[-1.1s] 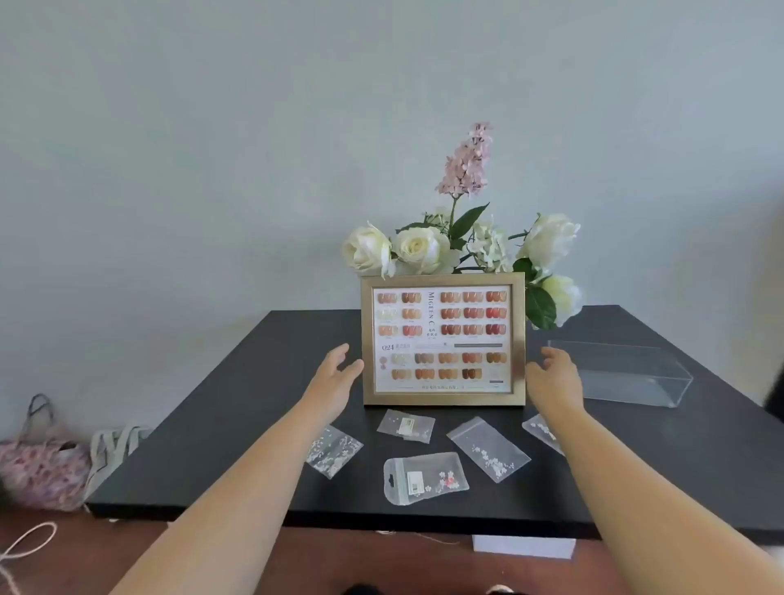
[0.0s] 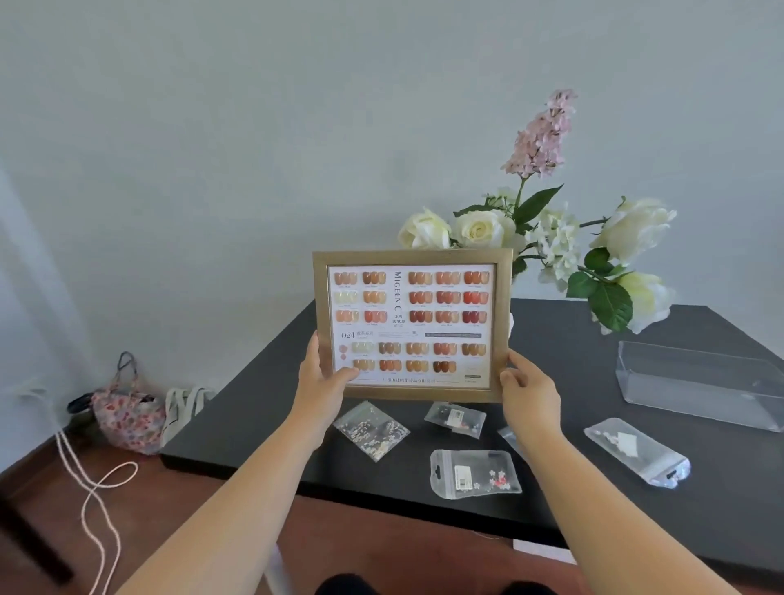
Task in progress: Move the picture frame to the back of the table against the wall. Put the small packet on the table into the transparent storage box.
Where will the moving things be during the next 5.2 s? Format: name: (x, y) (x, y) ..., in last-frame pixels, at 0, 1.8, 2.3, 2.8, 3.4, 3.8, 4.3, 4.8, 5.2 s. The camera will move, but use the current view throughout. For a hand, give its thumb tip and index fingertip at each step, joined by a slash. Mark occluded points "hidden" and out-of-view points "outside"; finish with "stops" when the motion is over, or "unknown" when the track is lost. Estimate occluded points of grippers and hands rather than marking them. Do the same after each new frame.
gold picture frame with nail color chart: (413, 325) (372, 262) (381, 269) stops
clear packet of multicolored sequins: (371, 431) (371, 431) (371, 431) (371, 431) (371, 431) (367, 436) (379, 414) (543, 363) (692, 372)
small clear packet with white label: (456, 418) (456, 418) (456, 418) (456, 418) (456, 418) (451, 423) (467, 391) (656, 358) (725, 378)
left hand: (356, 366)/(326, 329) (338, 281)/(321, 267) (344, 291)/(335, 276) (345, 299)/(336, 281) (362, 340)/(355, 316) (374, 428)/(395, 393) (399, 425)/(388, 401) (559, 360)/(562, 369) (706, 361)/(698, 359)
right hand: (513, 372)/(511, 348) (422, 286)/(422, 281) (429, 295)/(432, 293) (427, 298)/(434, 297) (421, 332)/(418, 319) (437, 411)/(434, 391) (476, 387)/(478, 390) (675, 354)/(670, 358) (752, 366)/(721, 366)

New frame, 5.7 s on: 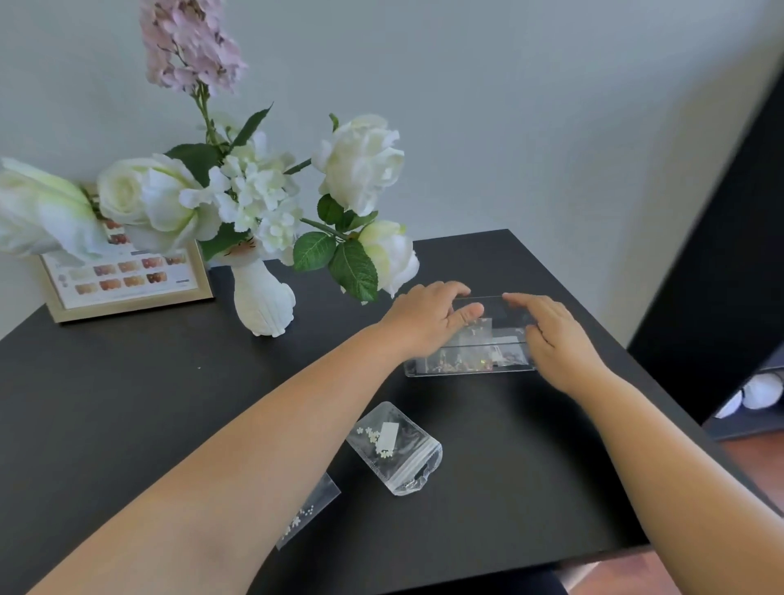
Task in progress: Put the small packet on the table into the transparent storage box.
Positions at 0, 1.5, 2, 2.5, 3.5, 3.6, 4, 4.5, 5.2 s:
zip bag of small white charms: (306, 509) (359, 389) (467, 318) (478, 304) hidden hidden hidden hidden hidden
rounded pouch of white flower charms: (394, 448) (423, 309) (492, 334) (483, 343) hidden hidden hidden hidden hidden
rounded pouch of red and white charms: (165, 562) (165, 562) (165, 562) (165, 562) (165, 562) (165, 562) (159, 573) (354, 384) (481, 339)
left hand: (480, 306)/(467, 292) (361, 393)/(360, 393) (462, 318)/(469, 301) (476, 291)/(489, 268) (310, 447)/(322, 412) (254, 525)/(268, 467) outside/(164, 534) (333, 389)/(368, 363) (445, 309)/(460, 308)
right hand: (535, 325)/(504, 296) (455, 301)/(427, 295) (518, 306)/(486, 291) (533, 312)/(513, 287) (459, 340)/(444, 325) (445, 346)/(429, 333) (450, 344)/(430, 335) (465, 342)/(448, 318) (529, 323)/(517, 295)

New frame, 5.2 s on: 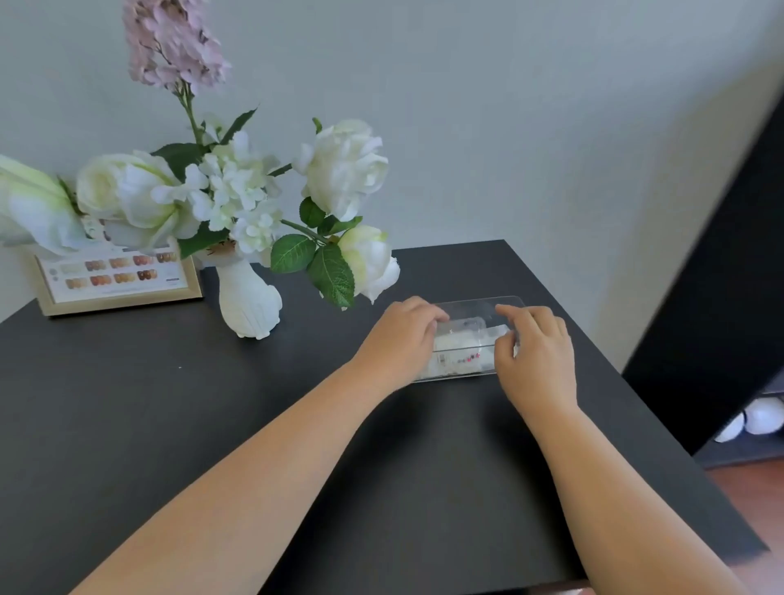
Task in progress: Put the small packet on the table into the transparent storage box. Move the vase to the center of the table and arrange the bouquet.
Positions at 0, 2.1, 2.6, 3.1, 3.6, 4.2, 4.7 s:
white ceramic vase: (247, 296) (190, 308) (109, 276) (109, 276) (109, 276) (220, 292) (245, 265)
bouquet of white and pink flowers: (211, 190) (226, 213) (188, 200) (127, 180) (142, 152) (169, 167) (203, 147)
left hand: (428, 319)/(443, 319) (229, 330)/(235, 323) (223, 338)/(222, 311) (148, 251)/(95, 211) (169, 243)/(124, 187) (262, 312)/(226, 266) (281, 283)/(260, 246)

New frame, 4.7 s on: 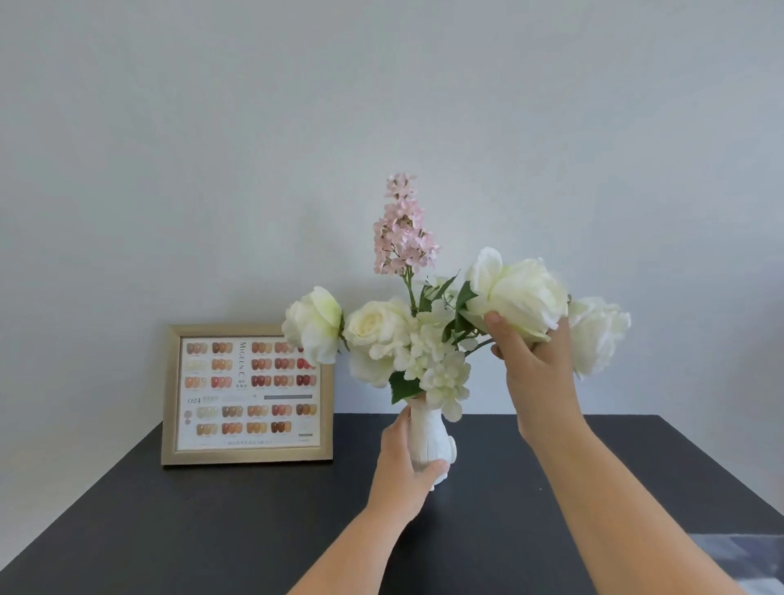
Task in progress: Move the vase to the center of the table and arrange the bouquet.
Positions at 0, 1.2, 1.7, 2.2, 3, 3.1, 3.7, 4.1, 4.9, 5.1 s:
white ceramic vase: (429, 443) (425, 407) (427, 404) (425, 396) (426, 384) stops
bouquet of white and pink flowers: (429, 321) (416, 309) (420, 311) (418, 309) (408, 300) (410, 301) (408, 307) (417, 299) (411, 302) (408, 302)
left hand: (450, 461)/(423, 409) (438, 427)/(416, 383) (436, 419)/(413, 383) (434, 406)/(401, 372) (439, 360)/(440, 342) (437, 361)/(433, 344) (382, 335)/(379, 302) (394, 312)/(401, 283) (319, 335)/(320, 333) (326, 296)/(296, 286)
right hand: (489, 316)/(520, 289) (456, 304)/(450, 287) (490, 317)/(489, 295) (529, 296)/(569, 279) (441, 262)/(438, 242) (448, 284)/(452, 274) (429, 377)/(409, 333) (460, 326)/(442, 320) (440, 306)/(435, 294) (426, 285)/(418, 268)

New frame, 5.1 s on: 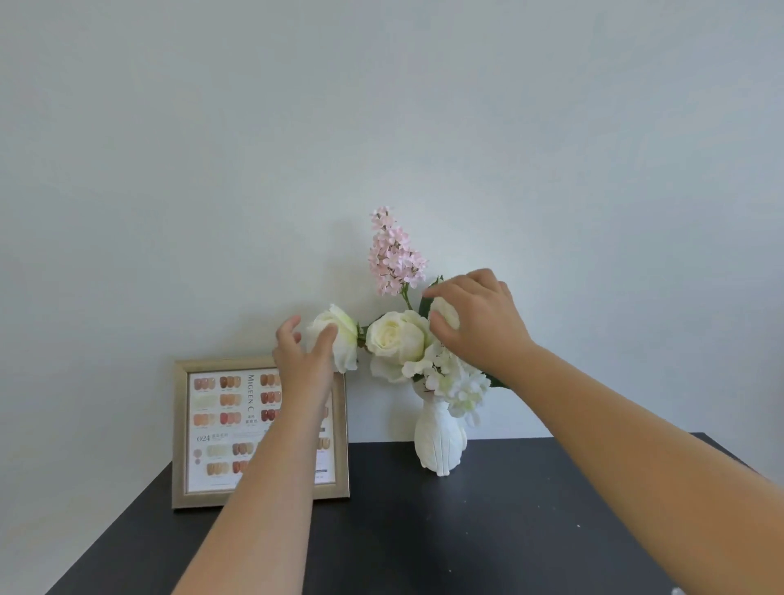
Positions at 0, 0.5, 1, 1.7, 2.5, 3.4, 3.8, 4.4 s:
bouquet of white and pink flowers: (419, 329) (422, 322) (454, 321) (461, 329) (451, 327) (452, 328) (450, 325) (443, 326)
left hand: (331, 326)/(300, 316) (381, 282)/(360, 262) (430, 292)/(408, 270) (413, 307)/(409, 295) (373, 298)/(371, 281) (403, 312)/(385, 293) (415, 327)/(414, 292) (405, 332)/(406, 298)
right hand: (436, 310)/(427, 292) (394, 298)/(417, 299) (453, 272)/(467, 270) (455, 299)/(463, 296) (470, 265)/(479, 260) (498, 349)/(522, 317) (484, 326)/(488, 283) (491, 313)/(483, 284)

